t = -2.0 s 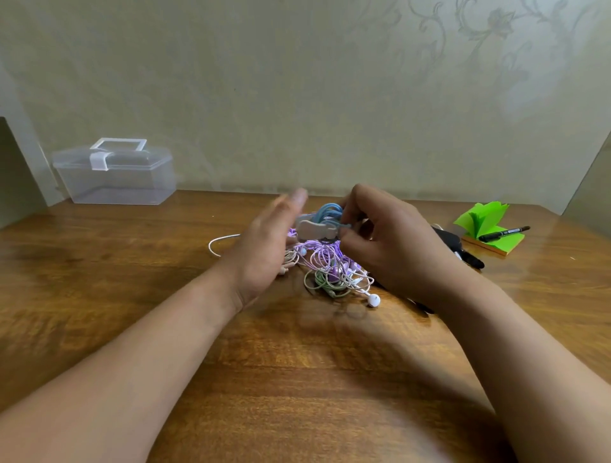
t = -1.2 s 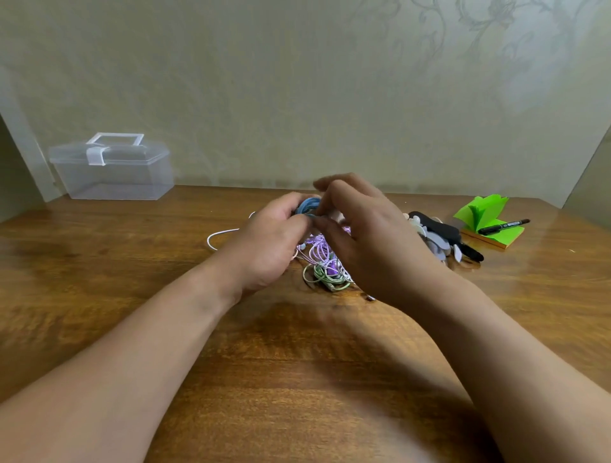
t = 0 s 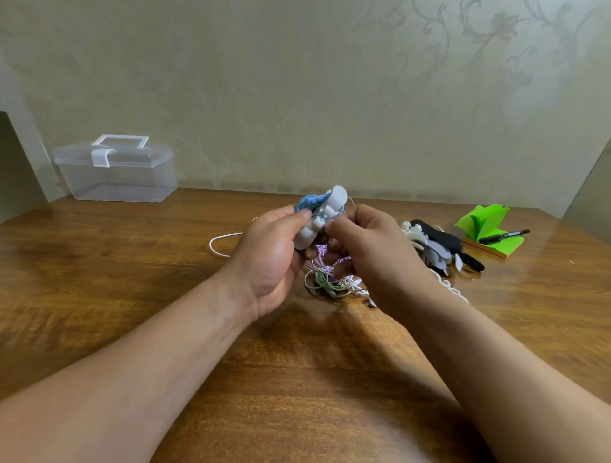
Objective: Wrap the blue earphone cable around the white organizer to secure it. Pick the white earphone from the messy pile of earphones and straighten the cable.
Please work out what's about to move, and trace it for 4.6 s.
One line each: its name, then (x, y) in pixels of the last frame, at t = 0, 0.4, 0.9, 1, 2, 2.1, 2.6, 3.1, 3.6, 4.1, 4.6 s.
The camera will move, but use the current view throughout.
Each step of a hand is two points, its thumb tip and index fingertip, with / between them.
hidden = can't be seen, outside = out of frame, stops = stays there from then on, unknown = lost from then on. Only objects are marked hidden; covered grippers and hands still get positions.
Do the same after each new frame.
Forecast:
blue earphone on white organizer clip: (319, 214) (320, 217) (280, 205) (235, 196) (194, 239) stops
white earphone with cable: (356, 288) (356, 288) (356, 288) (356, 288) (356, 288) (369, 278) (367, 268) (387, 238) (380, 222) (420, 202) (409, 199)
tangle of purple earphones: (323, 256) (323, 256) (323, 256) (323, 256) (329, 241) (346, 241) (345, 238) (343, 238) (344, 236) (338, 237) (352, 237)
left hand: (308, 216)/(333, 214) (305, 223)/(317, 225) (286, 196)/(265, 181) (244, 187)/(220, 177) (300, 212)/(302, 203) (310, 208)/(321, 202) (321, 222)/(305, 233) (329, 251)/(331, 248) (348, 243)/(341, 219) (308, 220)/(311, 222) (324, 186)/(333, 204)
right hand: (328, 227)/(332, 234) (321, 226)/(328, 200) (291, 230)/(308, 210) (305, 224)/(320, 200) (336, 212)/(339, 207) (369, 192)/(363, 191) (366, 213)/(376, 225) (390, 215)/(392, 223) (377, 199)/(375, 213) (429, 171)/(423, 173) (400, 167)/(392, 176)

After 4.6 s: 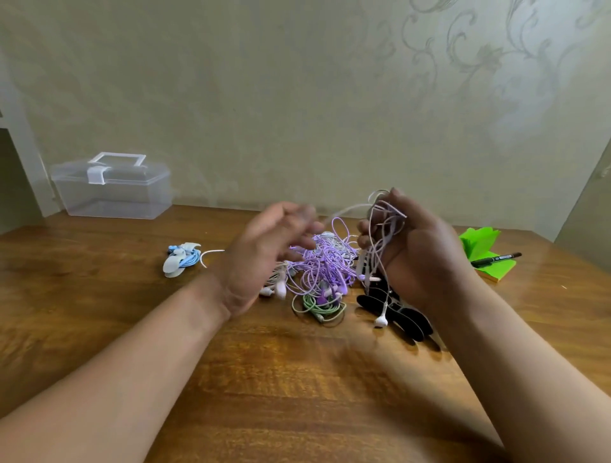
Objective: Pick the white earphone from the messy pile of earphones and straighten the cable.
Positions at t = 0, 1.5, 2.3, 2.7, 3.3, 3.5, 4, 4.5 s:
white earphone with cable: (384, 229) (291, 207) (291, 218) (324, 239) (321, 256) (307, 237) (305, 248) (271, 214)
left hand: (308, 211)/(318, 227) (318, 226)/(326, 227) (325, 232)/(320, 238) (323, 262)/(308, 260) (323, 248)/(320, 255) (291, 225)/(287, 247) (310, 232)/(287, 249) (265, 201)/(246, 208)
right hand: (386, 192)/(377, 201) (347, 239)/(333, 274) (333, 243)/(330, 239) (374, 205)/(376, 216) (351, 213)/(355, 224) (417, 180)/(414, 188) (402, 180)/(414, 199) (336, 243)/(339, 265)

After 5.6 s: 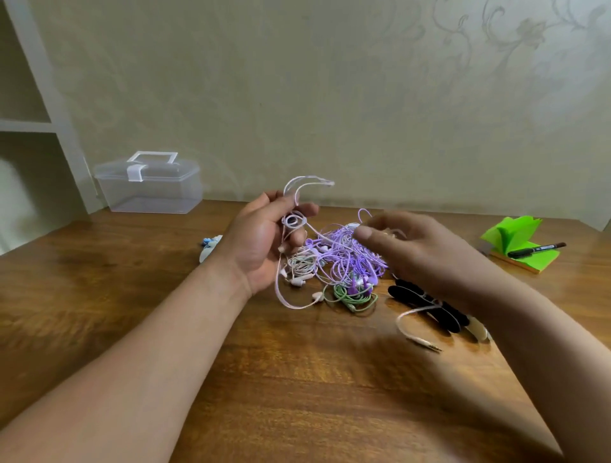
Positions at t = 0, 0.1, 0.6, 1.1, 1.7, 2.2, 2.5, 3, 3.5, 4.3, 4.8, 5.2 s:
white earphone with cable: (296, 221) (297, 222) (311, 219) (316, 224) (340, 218) (323, 238) (321, 243) (353, 221) (350, 213) (346, 224) (424, 334) (429, 333)
left hand: (298, 200)/(295, 202) (304, 196)/(298, 201) (290, 191)/(294, 209) (300, 185)/(303, 203) (271, 193)/(255, 211) (261, 171)/(254, 191) (237, 168)/(231, 181) (302, 181)/(308, 195) (337, 211)/(333, 247) (306, 181)/(312, 207) (356, 240)/(326, 261) (317, 199)/(331, 221)
right hand: (352, 233)/(359, 248) (348, 259)/(351, 283) (451, 175)/(467, 188) (332, 266)/(335, 288) (471, 166)/(495, 186) (361, 250)/(353, 256) (352, 273)/(367, 279) (380, 237)/(387, 244) (397, 187)/(378, 238) (373, 236)/(377, 266) (366, 229)/(360, 262) (377, 229)/(374, 268)

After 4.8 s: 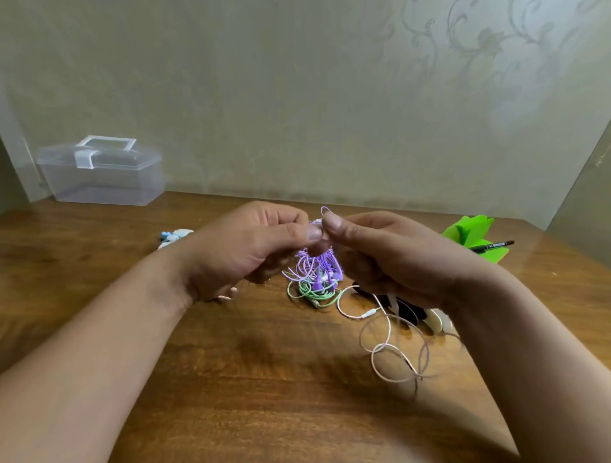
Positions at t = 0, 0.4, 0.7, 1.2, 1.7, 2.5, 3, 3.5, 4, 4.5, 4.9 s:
white earphone with cable: (382, 329) (387, 329) (369, 354) (375, 345) (377, 346) (376, 348) (377, 347) (379, 345) (373, 342) (381, 323) (335, 242)
left hand: (318, 235)/(287, 256) (279, 192)/(292, 215) (318, 247)/(313, 273) (308, 251)/(301, 273) (310, 257)/(300, 264) (307, 256)/(299, 274) (313, 254)/(310, 267) (330, 263)/(331, 279) (315, 218)/(328, 191) (306, 238)/(321, 209) (328, 254)/(358, 238)
right hand: (328, 224)/(322, 258) (339, 224)/(336, 264) (315, 230)/(298, 262) (335, 226)/(335, 250) (322, 243)/(333, 258) (327, 251)/(339, 265) (332, 236)/(334, 235) (345, 220)/(345, 228) (326, 223)/(318, 236) (329, 228)/(338, 245) (347, 216)/(350, 231)

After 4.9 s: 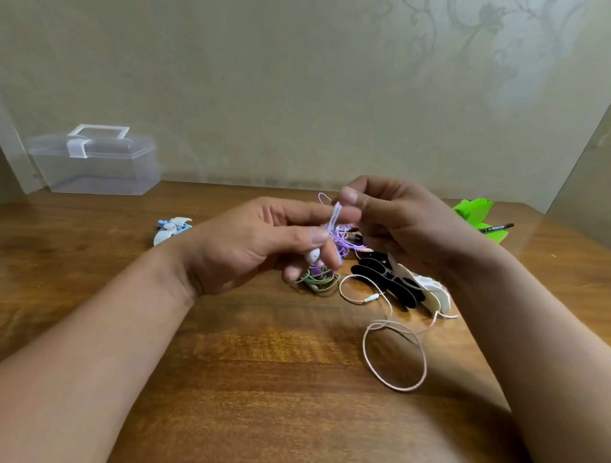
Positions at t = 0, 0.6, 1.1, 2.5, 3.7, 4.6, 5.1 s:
white earphone with cable: (332, 224) (307, 205) (336, 221) (337, 210) (337, 219) (317, 216) (289, 187)
white organizer clip: (432, 295) (432, 295) (432, 295) (432, 295) (432, 295) (361, 273) (363, 273)
black organizer clip: (388, 282) (388, 282) (388, 282) (388, 282) (388, 282) (341, 285) (343, 280)
left hand: (325, 236)/(355, 219) (298, 215)/(312, 187) (333, 236)/(355, 223) (329, 232)/(354, 201) (329, 244)/(360, 221) (314, 230)/(321, 236) (283, 180)/(318, 184)
right hand: (344, 198)/(347, 212) (310, 229)/(322, 250) (350, 186)/(346, 190) (335, 206)/(332, 217) (344, 202)/(340, 202) (327, 223)/(331, 228) (341, 237)/(339, 249)

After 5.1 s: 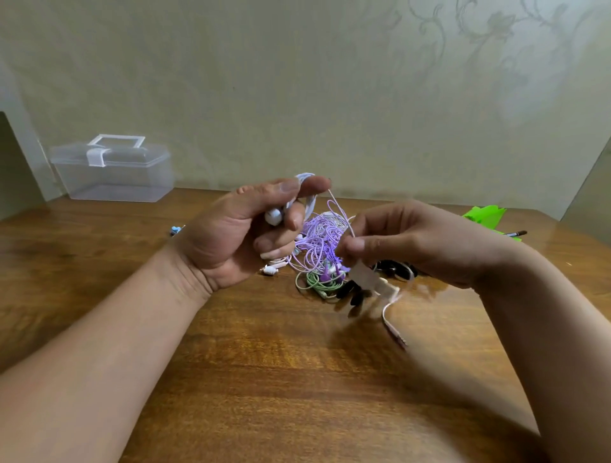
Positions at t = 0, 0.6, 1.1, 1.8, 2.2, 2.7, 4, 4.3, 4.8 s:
white earphone with cable: (300, 196) (283, 181) (307, 196) (277, 167) (329, 208) (324, 195) (330, 210) (330, 214) (316, 211)
white organizer clip: (373, 282) (400, 307) stops
left hand: (294, 189)/(329, 193) (275, 165)/(300, 165) (305, 209)/(314, 188) (281, 166)/(297, 150) (321, 226)/(339, 212) (321, 204)/(347, 197) (329, 215)/(347, 201) (331, 218)/(346, 211) (317, 209)/(336, 216)
right hand: (351, 245)/(349, 257) (353, 230)/(337, 240) (319, 235)/(318, 253) (328, 223)/(322, 242) (341, 213)/(345, 240) (343, 205)/(336, 226) (338, 213)/(334, 215) (345, 223)/(333, 223) (374, 254)/(366, 258)

